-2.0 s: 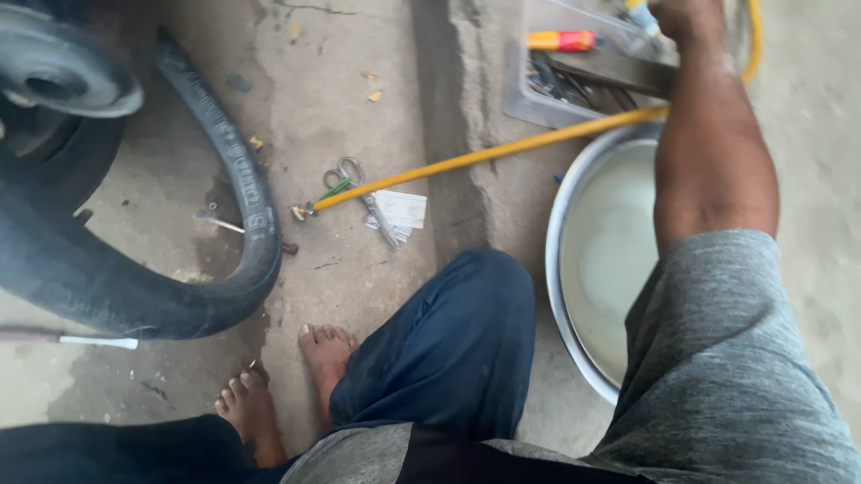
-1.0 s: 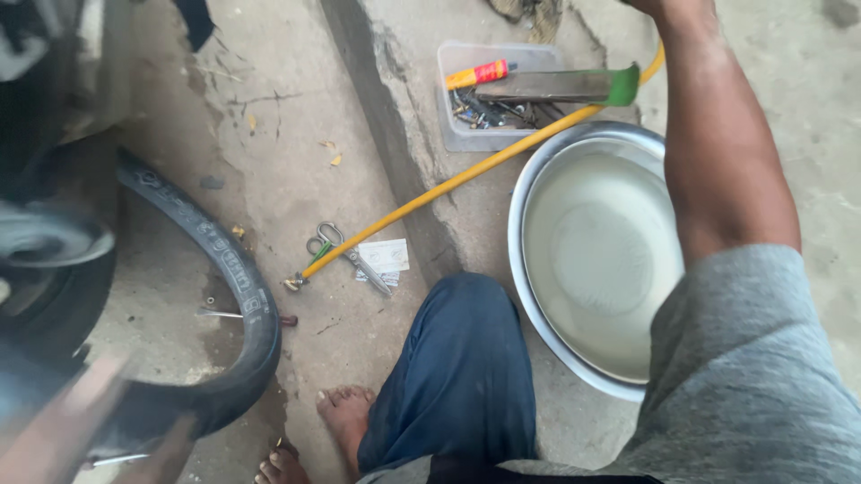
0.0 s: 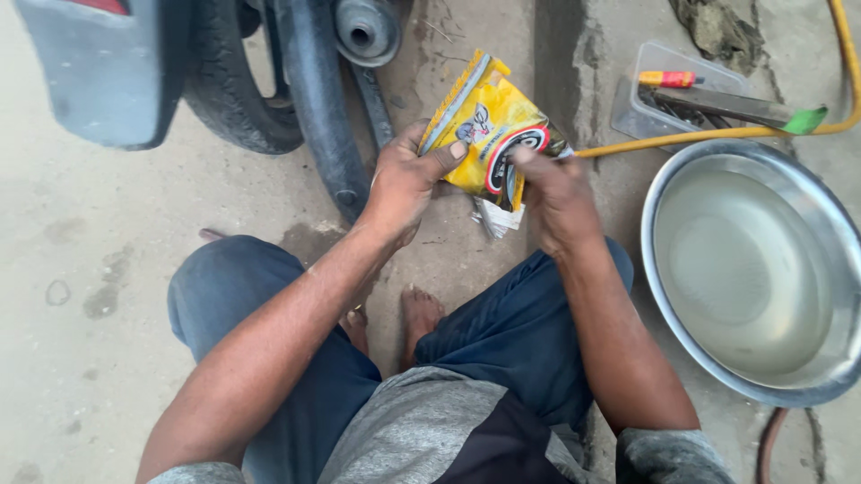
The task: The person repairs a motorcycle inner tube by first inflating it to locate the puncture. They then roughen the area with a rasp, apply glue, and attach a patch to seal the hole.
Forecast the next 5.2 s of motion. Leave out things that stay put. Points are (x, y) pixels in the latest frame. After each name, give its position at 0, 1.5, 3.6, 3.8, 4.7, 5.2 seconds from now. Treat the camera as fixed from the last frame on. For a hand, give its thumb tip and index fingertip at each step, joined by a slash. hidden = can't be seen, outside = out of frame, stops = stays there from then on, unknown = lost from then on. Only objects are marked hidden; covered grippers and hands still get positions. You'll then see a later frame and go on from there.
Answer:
yellow patch packet: (491, 132) (437, 243) (682, 97) (682, 97) hidden hidden
small round tire patch: hidden hidden hidden (561, 173) (443, 233) (441, 238)
left hand: (462, 145)/(463, 132) (422, 249)/(424, 226) (405, 247)/(409, 218) (424, 238)/(427, 217) (432, 233)/(436, 229) (425, 236)/(428, 232)
right hand: (524, 144)/(521, 117) (447, 238)/(454, 236) (785, 102)/(791, 100) (585, 166)/(589, 164) (455, 229)/(446, 218) (455, 219)/(444, 217)

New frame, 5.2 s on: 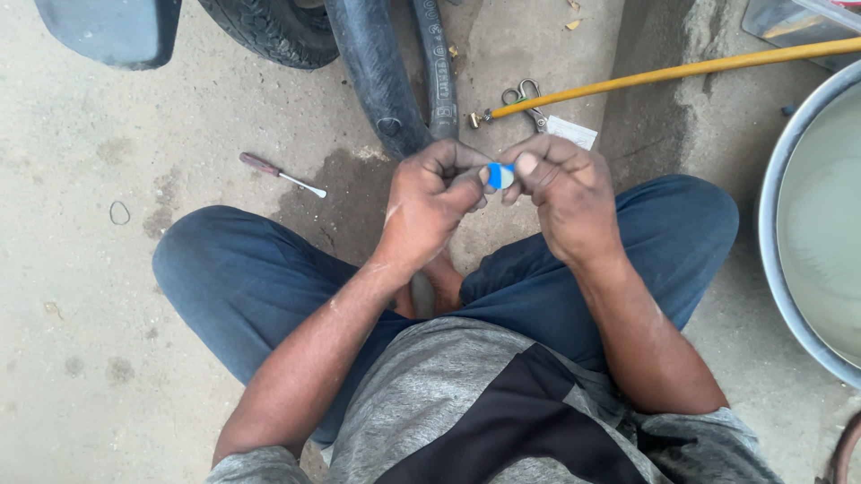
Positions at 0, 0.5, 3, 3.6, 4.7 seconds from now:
black rubber inner tube: (401, 134) (401, 134) hidden (331, 150) (343, 120)
small round tire patch: (499, 176) (492, 189) (510, 185) (387, 195) (387, 25)
blue patch backing scrap: hidden (516, 182) (505, 244) stops
right hand: (519, 155)/(505, 152) (507, 191)/(499, 184) (514, 177)/(502, 169) (400, 203)/(393, 198) (401, 39)/(399, 35)

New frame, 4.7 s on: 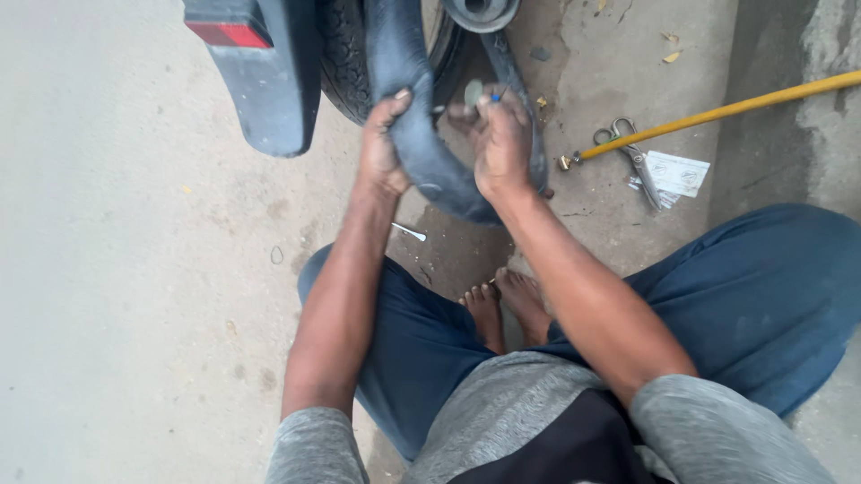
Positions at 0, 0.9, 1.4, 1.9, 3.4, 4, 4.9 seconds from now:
black rubber inner tube: (437, 175) (454, 176) (454, 174) (453, 174) (436, 148) stops
small round tire patch: (474, 93) (470, 99) (471, 97) (464, 102) (448, 100) stops
left hand: (402, 96)/(423, 95) (428, 98)/(445, 98) (430, 98)/(447, 99) (439, 101)/(451, 105) (425, 105)/(442, 99) stops
right hand: (487, 102)/(484, 99) (483, 104)/(480, 100) (484, 105)/(479, 100) (479, 106)/(477, 102) (463, 103)/(463, 100) stops

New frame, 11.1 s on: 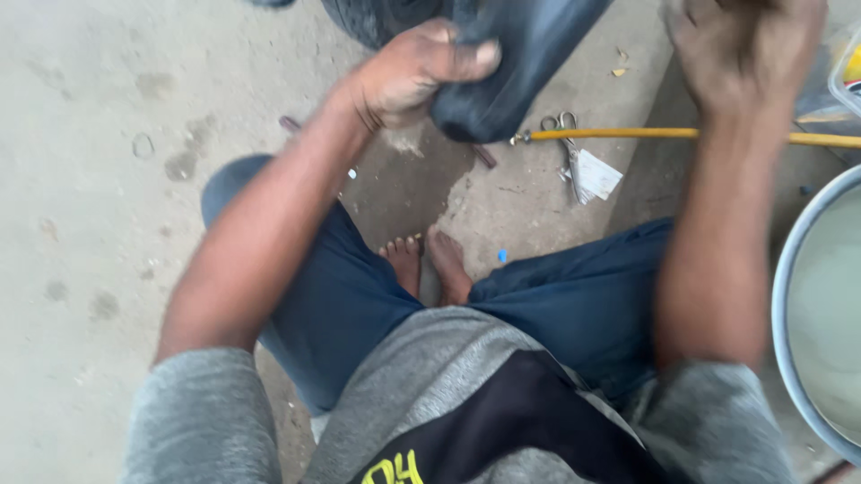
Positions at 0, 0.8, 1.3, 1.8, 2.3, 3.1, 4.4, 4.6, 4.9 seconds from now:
black rubber inner tube: (498, 87) (470, 86) (477, 90) (474, 87) (474, 85) (484, 91) (504, 84) stops
small round tire patch: hidden (556, 126) (563, 107) (529, 109) (515, 110) (494, 131) stops
left hand: (495, 66)/(513, 78) (438, 66)/(469, 35) (449, 73)/(481, 38) (452, 73)/(485, 39) (445, 68)/(481, 38) (455, 76)/(493, 58) (494, 113)/(499, 109) (491, 108)/(494, 104) (493, 105)/(497, 101)
right hand: outside (573, 132)/(572, 127) (572, 130)/(575, 126) (539, 132)/(545, 122) (521, 140)/(523, 115) (494, 123)/(515, 89) (509, 123)/(533, 83) (521, 122)/(529, 97) (520, 118)/(527, 113)

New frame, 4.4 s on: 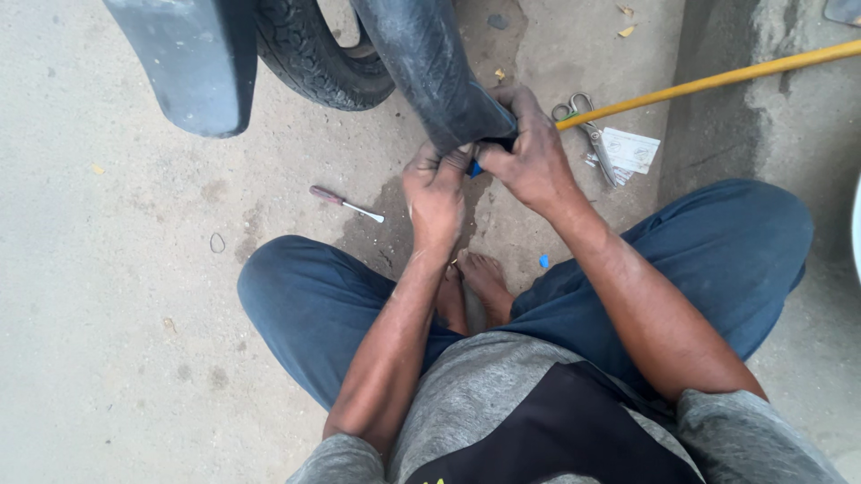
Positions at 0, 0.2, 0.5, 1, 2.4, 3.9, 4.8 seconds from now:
black rubber inner tube: (464, 114) (460, 113) (463, 109) (458, 109) (462, 98) (400, 172) (411, 143)
left hand: (463, 144)/(469, 137) (457, 141)/(462, 135) (456, 139)/(463, 132) (452, 140)/(464, 135) (454, 128)/(462, 136) (357, 80)/(364, 66) (390, 17)/(403, 23)
right hand: (480, 149)/(493, 103) (490, 145)/(493, 117) (488, 141)/(497, 133) (472, 142)/(480, 124) (487, 139)/(475, 113) (546, 105)/(556, 91) (485, 146)/(480, 127)

